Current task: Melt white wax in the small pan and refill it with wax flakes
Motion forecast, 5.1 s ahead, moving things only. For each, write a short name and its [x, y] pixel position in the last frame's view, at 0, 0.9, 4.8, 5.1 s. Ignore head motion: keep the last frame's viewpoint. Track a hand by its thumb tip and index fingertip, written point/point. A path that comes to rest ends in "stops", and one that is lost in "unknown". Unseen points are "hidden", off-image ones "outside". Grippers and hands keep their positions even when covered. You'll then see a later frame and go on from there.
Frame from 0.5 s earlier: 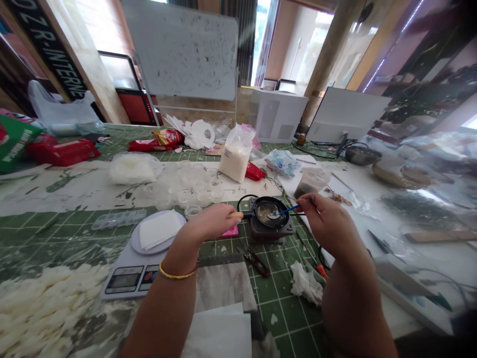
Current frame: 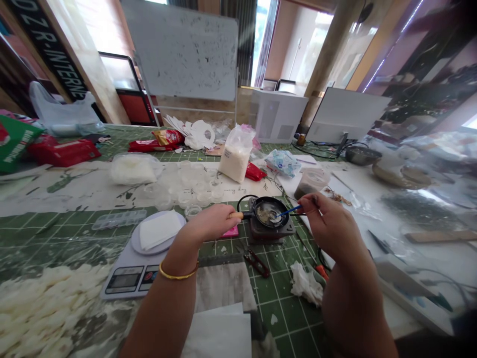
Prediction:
blue metal stirring spoon: [295, 208] [295, 209] [280, 205] [281, 204]
left hand: [241, 217]/[230, 225] [242, 216]/[229, 226] [222, 196]/[218, 190] [237, 217]/[231, 211]
right hand: [302, 201]/[299, 206] [303, 200]/[301, 206] [290, 202]/[286, 204] [290, 201]/[286, 203]

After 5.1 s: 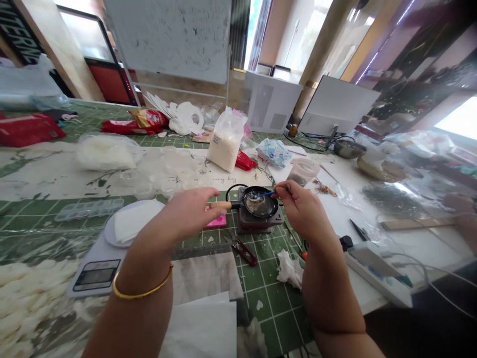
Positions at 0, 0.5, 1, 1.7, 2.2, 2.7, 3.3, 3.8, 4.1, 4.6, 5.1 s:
blue metal stirring spoon: [272, 193] [277, 193] [278, 196] [281, 197] [289, 196] [286, 196] [288, 195] [284, 195] [282, 195] [286, 192] [285, 191]
left hand: [225, 206]/[218, 201] [221, 209]/[215, 216] [220, 208]/[212, 217] stops
right hand: [281, 190]/[276, 192] [284, 190]/[279, 193] [284, 191]/[280, 195] [290, 191]/[286, 197] [295, 189]/[292, 194] [294, 189]/[290, 193] [298, 189]/[294, 193] [293, 188]/[290, 192] [292, 188]/[289, 192] [294, 186]/[291, 190] [293, 186]/[290, 188]

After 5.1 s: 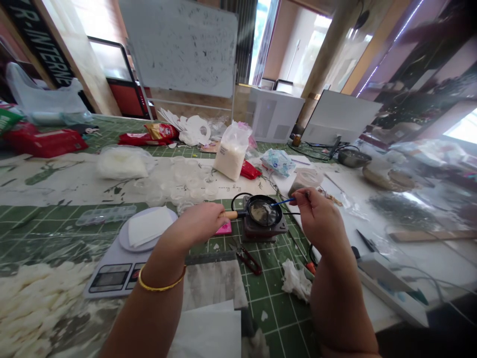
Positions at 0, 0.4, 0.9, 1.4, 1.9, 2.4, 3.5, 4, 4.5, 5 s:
blue metal stirring spoon: [288, 200] [284, 201] [285, 204] [286, 207] [292, 199] [290, 214] [306, 216] [293, 219] [310, 218] [309, 216]
left hand: [229, 217]/[218, 226] [228, 217]/[218, 225] [229, 217]/[218, 226] [228, 217]/[218, 226] [235, 216]/[228, 221] [237, 216]/[228, 224] stops
right hand: [295, 195]/[292, 197] [291, 198]/[288, 201] [292, 198]/[290, 202] [293, 200]/[291, 205] [299, 193]/[303, 194] [301, 210]/[303, 214] [317, 219]/[321, 219] [294, 226]/[298, 220] [326, 216]/[324, 217] [328, 217]/[322, 218]

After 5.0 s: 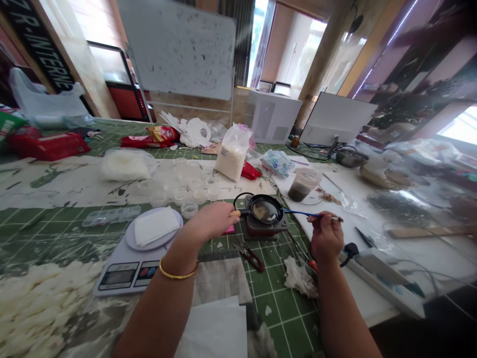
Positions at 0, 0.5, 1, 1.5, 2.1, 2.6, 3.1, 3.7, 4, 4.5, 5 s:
blue metal stirring spoon: [309, 214] [298, 216] [307, 215] [308, 216] [298, 216] [310, 215] [311, 216] [312, 216] [299, 215] [288, 209] [300, 214]
right hand: [328, 214]/[322, 215] [312, 213]/[311, 215] [320, 212]/[320, 216] [321, 211]/[321, 216] [311, 213]/[311, 216] [321, 212]/[323, 216] [324, 213]/[323, 216] [325, 213]/[324, 217] [308, 211]/[308, 214] [297, 207]/[296, 207] [309, 215]/[307, 212]

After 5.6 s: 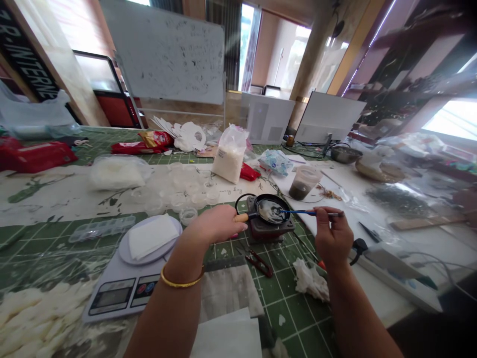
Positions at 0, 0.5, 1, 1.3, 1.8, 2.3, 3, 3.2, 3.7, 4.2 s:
blue metal stirring spoon: [308, 212] [309, 213] [307, 213] [307, 213] [305, 212] [298, 210] [294, 209] [294, 209] [291, 210] [287, 208]

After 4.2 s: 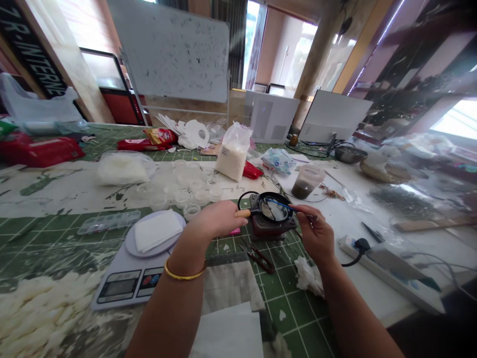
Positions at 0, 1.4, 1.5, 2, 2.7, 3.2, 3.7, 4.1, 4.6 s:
blue metal stirring spoon: [291, 206] [288, 209] [285, 208] [286, 208] [289, 211] [305, 209] [307, 212] [325, 210] [314, 212]
left hand: [248, 220]/[234, 225] [246, 219]/[232, 224] [246, 219]/[232, 224] [247, 219]/[232, 225] [247, 219]/[232, 225] [246, 220]/[233, 226] [255, 217]/[239, 223] [258, 215]/[242, 222] [261, 217]/[244, 226]
right hand: [299, 215]/[294, 207] [298, 218]/[292, 209] [297, 217]/[291, 209] [297, 217]/[291, 209] [303, 215]/[298, 210] [315, 211]/[311, 208] [320, 208]/[315, 209] [340, 205]/[330, 208] [334, 202]/[328, 208]

